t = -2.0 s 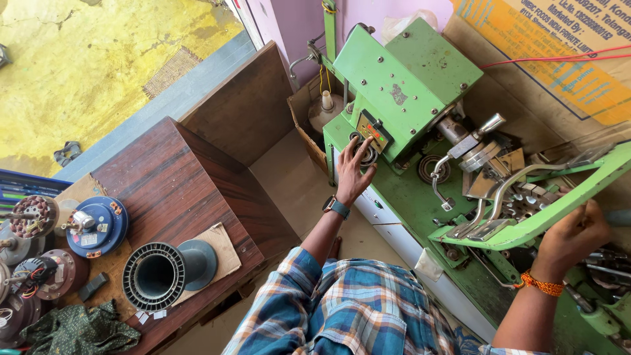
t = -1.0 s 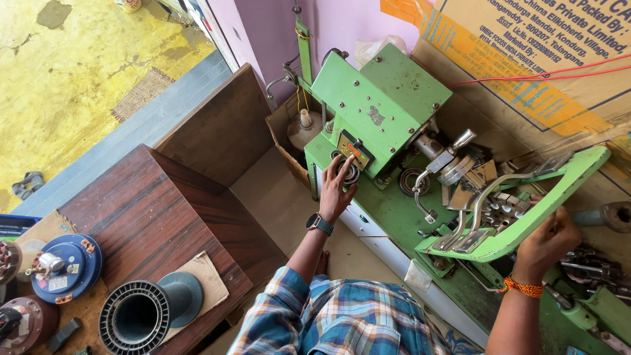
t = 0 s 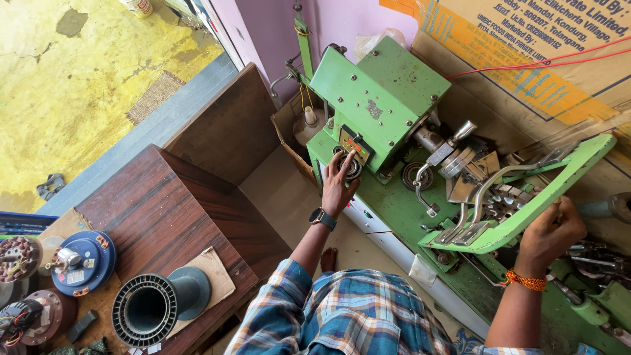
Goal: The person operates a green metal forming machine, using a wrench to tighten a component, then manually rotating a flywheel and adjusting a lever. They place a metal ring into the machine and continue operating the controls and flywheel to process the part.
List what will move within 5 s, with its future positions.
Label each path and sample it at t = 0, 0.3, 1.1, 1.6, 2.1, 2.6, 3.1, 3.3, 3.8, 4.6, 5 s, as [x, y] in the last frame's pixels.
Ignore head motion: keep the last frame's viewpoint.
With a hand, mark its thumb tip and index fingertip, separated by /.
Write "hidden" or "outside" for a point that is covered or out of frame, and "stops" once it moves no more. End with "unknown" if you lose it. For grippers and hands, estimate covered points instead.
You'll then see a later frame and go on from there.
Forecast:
steel ball bearing: [350, 168] [350, 168] [350, 168] [350, 168] [350, 168] [350, 168] [350, 168] [350, 168] [350, 168] [320, 139] [325, 143]
left hand: [358, 181]/[353, 151] [358, 181]/[353, 151] [359, 180]/[353, 150] [359, 180]/[353, 150] [359, 180]/[353, 150] [358, 181]/[352, 151] [358, 179]/[347, 148] [357, 172]/[335, 141] [354, 177]/[341, 141] [330, 153]/[311, 117] [331, 161]/[313, 116]

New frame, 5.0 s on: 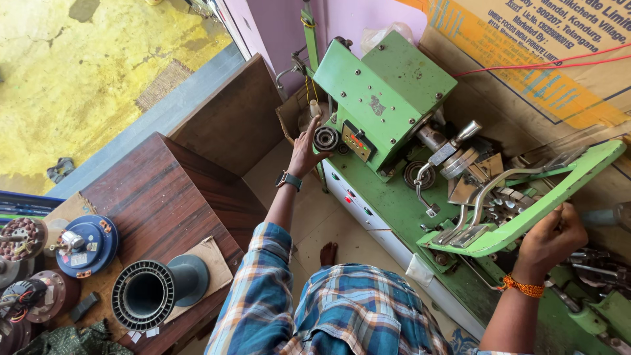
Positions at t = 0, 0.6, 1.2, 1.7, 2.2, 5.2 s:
slotted round metal stator: [512, 205] [519, 202] [518, 208] [508, 220] [508, 212] [521, 197]
left hand: [333, 156]/[316, 110] [312, 162]/[303, 155] [343, 198]/[343, 195] [336, 205]/[348, 199] [404, 194]/[406, 187] [358, 261]/[365, 253]
right hand: [560, 205]/[540, 211] [559, 203]/[557, 189] [560, 203]/[542, 198] [556, 213]/[526, 190] [553, 207]/[538, 192] [557, 208]/[548, 199]

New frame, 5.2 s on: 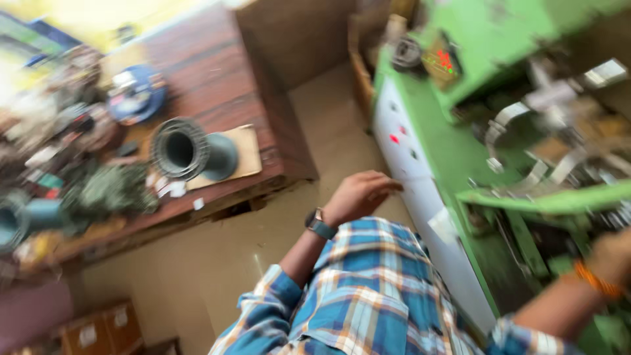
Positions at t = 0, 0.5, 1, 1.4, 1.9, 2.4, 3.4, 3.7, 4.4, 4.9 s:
slotted round metal stator: [606, 192] [607, 190] [608, 188] [609, 186] [619, 200] outside [581, 211] [592, 220] [615, 227] [595, 209]
left hand: [392, 195]/[403, 189] [455, 247]/[465, 243] [405, 213]/[413, 207] outside [471, 150]/[473, 145] [540, 167]/[549, 163] [602, 124]/[629, 117] [609, 118]/outside [571, 120]/[583, 115] [484, 126]/[488, 123]

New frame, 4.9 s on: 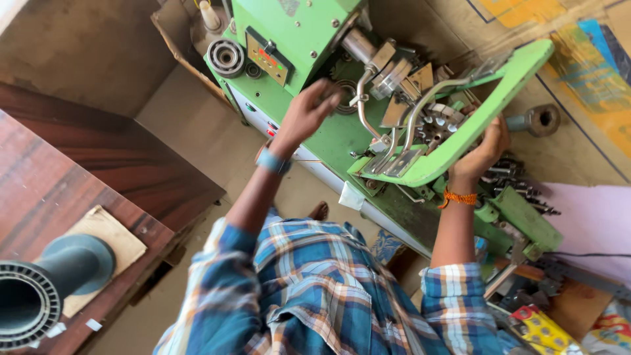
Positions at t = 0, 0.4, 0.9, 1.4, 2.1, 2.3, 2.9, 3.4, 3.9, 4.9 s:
slotted round metal stator: [444, 126] [447, 121] [437, 124] [421, 114] [420, 110] [419, 110] [416, 107] [415, 108] [421, 112] [425, 117]
left hand: [337, 95]/[338, 89] [269, 139]/[270, 135] [280, 144]/[277, 135] [290, 161]/[296, 151] [276, 216]/[273, 210] [269, 228]/[266, 223] [274, 219]/[270, 213] [273, 223]/[269, 216] [265, 222]/[261, 216] [273, 222]/[269, 217]
right hand: [490, 120]/[475, 119] [479, 111]/[471, 104] [468, 109]/[454, 109] [456, 100]/[442, 105] [454, 95]/[441, 104] [454, 96]/[441, 106] [452, 92]/[439, 98] [453, 91]/[440, 96] [456, 96]/[442, 106] [462, 102]/[448, 115]

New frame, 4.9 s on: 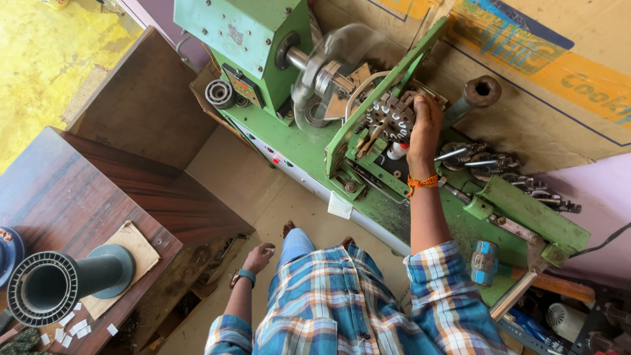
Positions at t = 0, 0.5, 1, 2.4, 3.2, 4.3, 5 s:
slotted round metal stator: [390, 117] [389, 117] [393, 118] [400, 129] [398, 126] [404, 128] [409, 128]
left hand: [280, 244]/[279, 241] [274, 248]/[274, 244] [267, 240]/[266, 236] [276, 214]/[276, 211] [273, 214]/[273, 215] [278, 214]/[279, 213] [277, 215]/[278, 213]
right hand: [421, 98]/[413, 113] [419, 97]/[410, 112] [420, 98]/[409, 108] [424, 107]/[411, 119] [421, 105]/[409, 117] [429, 106]/[417, 114] [439, 108]/[427, 114]

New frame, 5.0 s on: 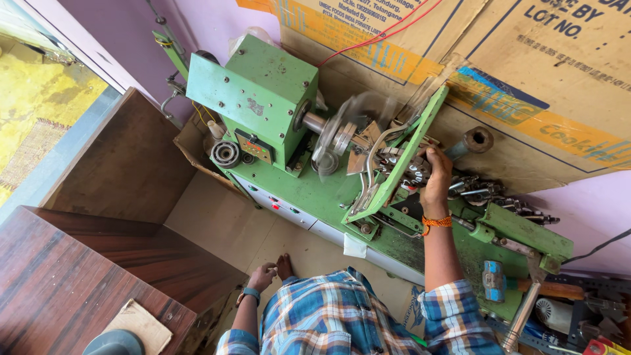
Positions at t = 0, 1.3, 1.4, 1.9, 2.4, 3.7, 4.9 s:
slotted round metal stator: [408, 169] [405, 171] [405, 168] [403, 168] [406, 170] [409, 169] [379, 171]
steel lever handle: [522, 316] [522, 316] [522, 316] [522, 316] [522, 316] [522, 316] [545, 330]
left hand: [282, 263]/[281, 260] [267, 258]/[269, 256] [261, 246]/[263, 243] [240, 210]/[245, 205] [293, 161]/[295, 153] [311, 175]/[312, 169] [330, 225]/[334, 208]
right hand: [433, 150]/[422, 156] [448, 157]/[433, 152] [447, 156]/[434, 150] [433, 153]/[425, 157] [432, 152]/[423, 157] [444, 159]/[435, 158] outside

